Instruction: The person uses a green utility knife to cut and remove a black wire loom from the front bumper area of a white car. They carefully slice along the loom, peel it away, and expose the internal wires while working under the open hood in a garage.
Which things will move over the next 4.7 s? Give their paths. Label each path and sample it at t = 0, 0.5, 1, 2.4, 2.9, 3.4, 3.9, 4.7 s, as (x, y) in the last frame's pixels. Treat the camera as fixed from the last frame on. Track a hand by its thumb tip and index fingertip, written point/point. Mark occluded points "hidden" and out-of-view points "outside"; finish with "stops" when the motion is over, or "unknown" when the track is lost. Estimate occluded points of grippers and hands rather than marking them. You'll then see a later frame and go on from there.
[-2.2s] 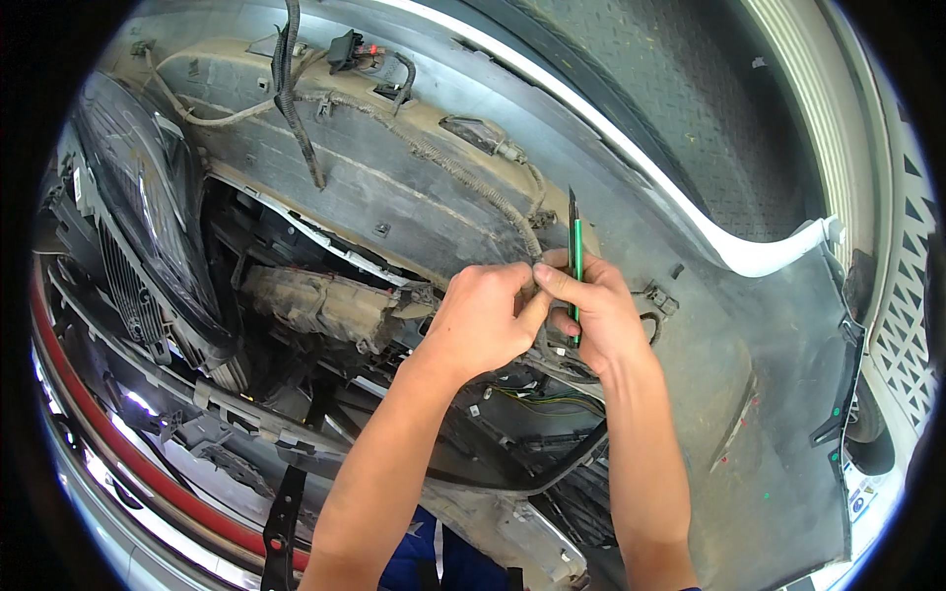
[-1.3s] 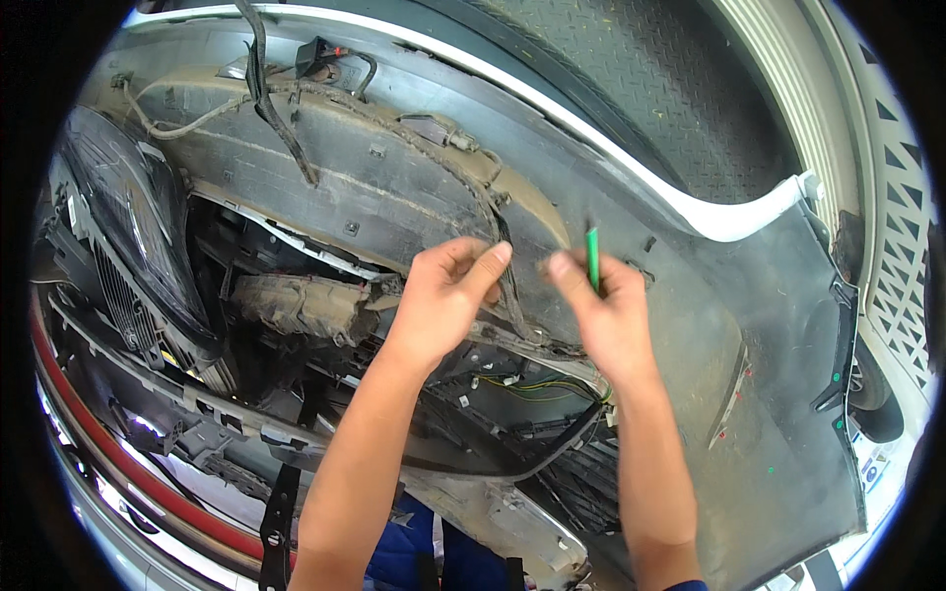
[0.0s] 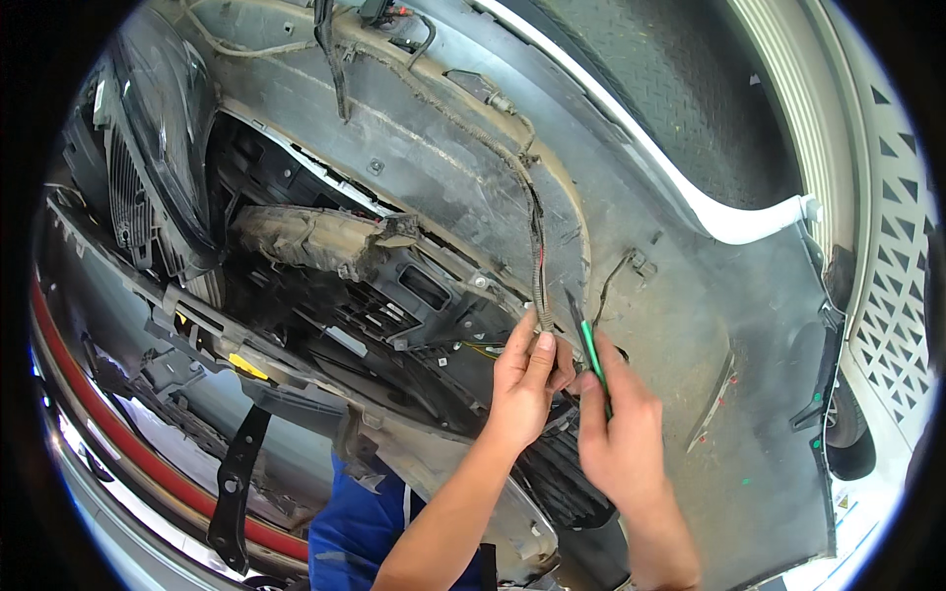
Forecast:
green utility knife: (588, 347) (575, 343) (559, 325) (566, 329) (528, 322) (522, 312) (526, 316) (538, 322)
wiring harness in black corrugated loom: (538, 259) (526, 220) (523, 222) (528, 225) (488, 237) (479, 231) stops
left hand: (550, 331)/(559, 298) (535, 237)/(534, 233) (532, 240)/(537, 238) (535, 251)/(543, 260) (491, 271)/(494, 282) (481, 263)/(476, 271) stops
right hand: (596, 380)/(600, 332) (574, 370)/(580, 332) (568, 351)/(567, 315) (583, 369)/(578, 320) (554, 358)/(540, 312) (547, 350)/(532, 304) (550, 350)/(535, 306) (558, 355)/(546, 313)

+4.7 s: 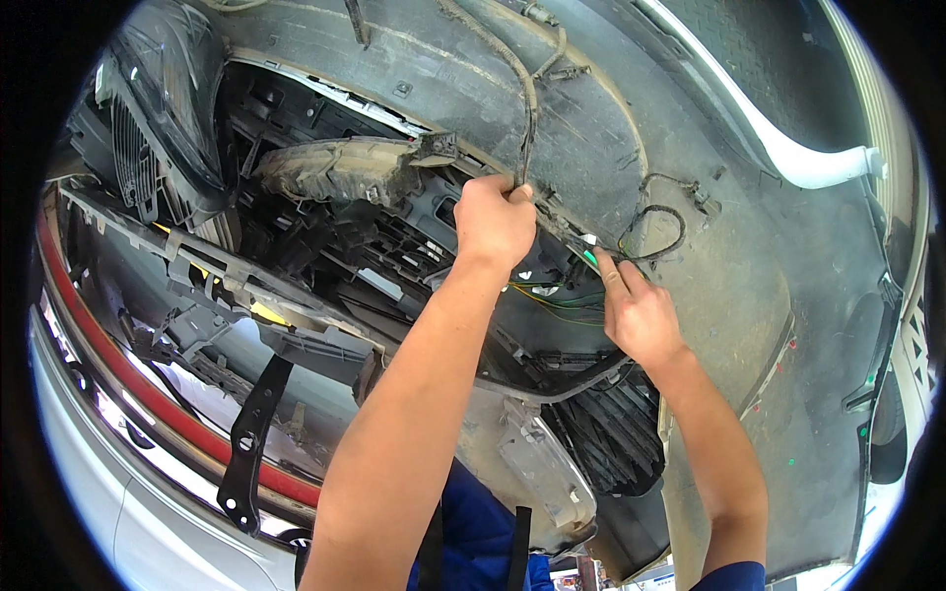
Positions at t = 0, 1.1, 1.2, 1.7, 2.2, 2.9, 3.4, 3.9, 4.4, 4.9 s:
green utility knife: (591, 260) (602, 270) (605, 280) (626, 217) (675, 190) (688, 220) (681, 229) (679, 213) stops
wiring harness in black corrugated loom: (525, 157) (525, 158) (524, 156) (566, 167) (591, 150) (586, 180) (581, 176) (592, 187) (588, 171) (589, 186)
left hand: (524, 190)/(520, 202) (523, 190)/(520, 200) (522, 190)/(519, 197) (556, 186)/(559, 180) (584, 171)/(586, 158) (592, 222)/(576, 245) (580, 216)/(573, 237) (604, 253)/(609, 237) (619, 234)/(606, 243) (621, 246)/(629, 249)
right hand: (613, 298)/(601, 249) (622, 305)/(611, 260) (623, 312)/(615, 269) (571, 228)/(592, 211) (613, 199)/(605, 206) (618, 226)/(634, 223) (631, 215)/(645, 229) (627, 232)/(622, 235) (641, 214)/(628, 221) (641, 220)/(629, 216)

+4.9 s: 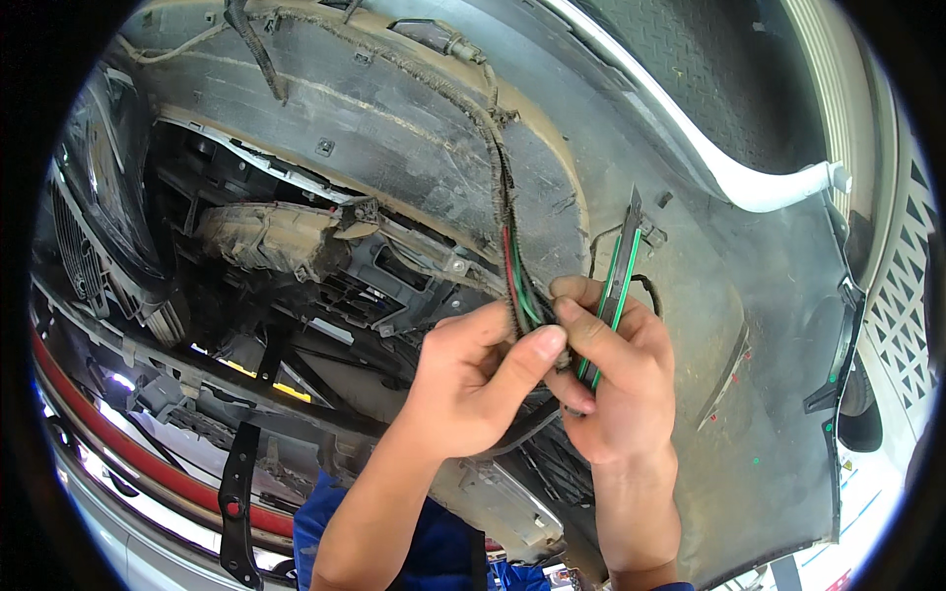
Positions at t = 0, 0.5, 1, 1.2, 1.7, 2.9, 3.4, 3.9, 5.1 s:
green utility knife: (616, 288) (618, 341) (667, 371) (599, 375) (574, 373) (579, 353) (581, 351) (566, 351) (583, 260)
wiring harness in black corrugated loom: (514, 269) (507, 245) (517, 259) (509, 259) (504, 276) (511, 237) (509, 233) (504, 250) (530, 260)
left hand: (547, 336)/(558, 330) (524, 327)/(535, 305) (546, 349)/(558, 307) (521, 319)/(547, 294) (494, 320)/(541, 297) (517, 247)/(514, 248) (514, 248)/(511, 254) (509, 262)/(512, 280) (535, 292)/(530, 269)
right hand: (570, 301)/(557, 295) (589, 345)/(592, 327) (639, 408)/(641, 353) (598, 407)/(602, 355) (578, 406)/(580, 360) (585, 387)/(585, 338) (590, 385)/(587, 335) (580, 385)/(574, 340) (556, 303)/(557, 285)

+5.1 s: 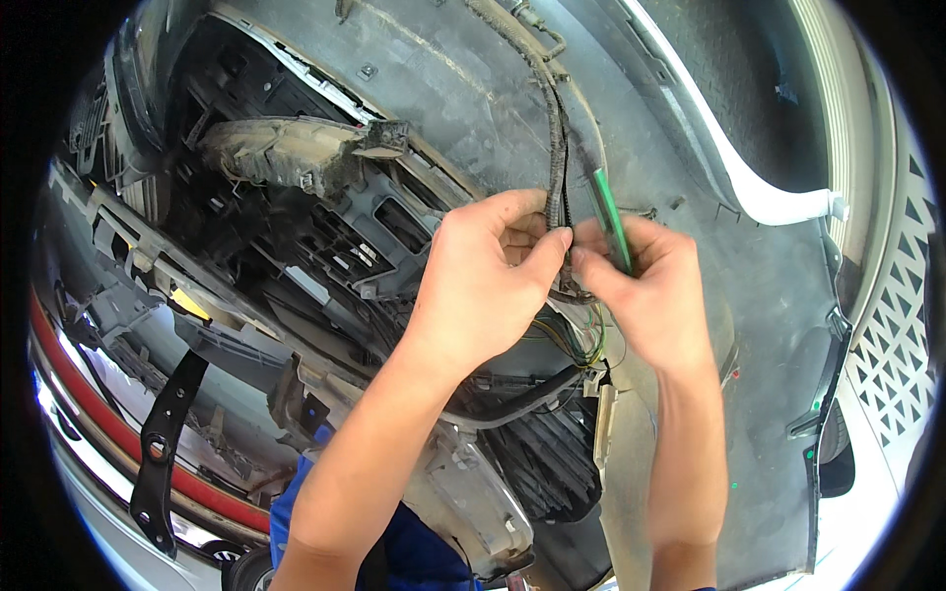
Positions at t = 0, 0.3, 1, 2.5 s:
green utility knife: (610, 217) (638, 208) (610, 182) (649, 295)
wiring harness in black corrugated loom: (559, 207) (571, 214) (548, 214) (523, 189)
left hand: (562, 236)/(557, 216) (568, 256)/(570, 228) (540, 283)/(520, 276) (522, 260)/(516, 245)
right hand: (578, 258)/(580, 242) (587, 264)/(607, 243) (564, 263)/(581, 240) (635, 334)/(633, 296)

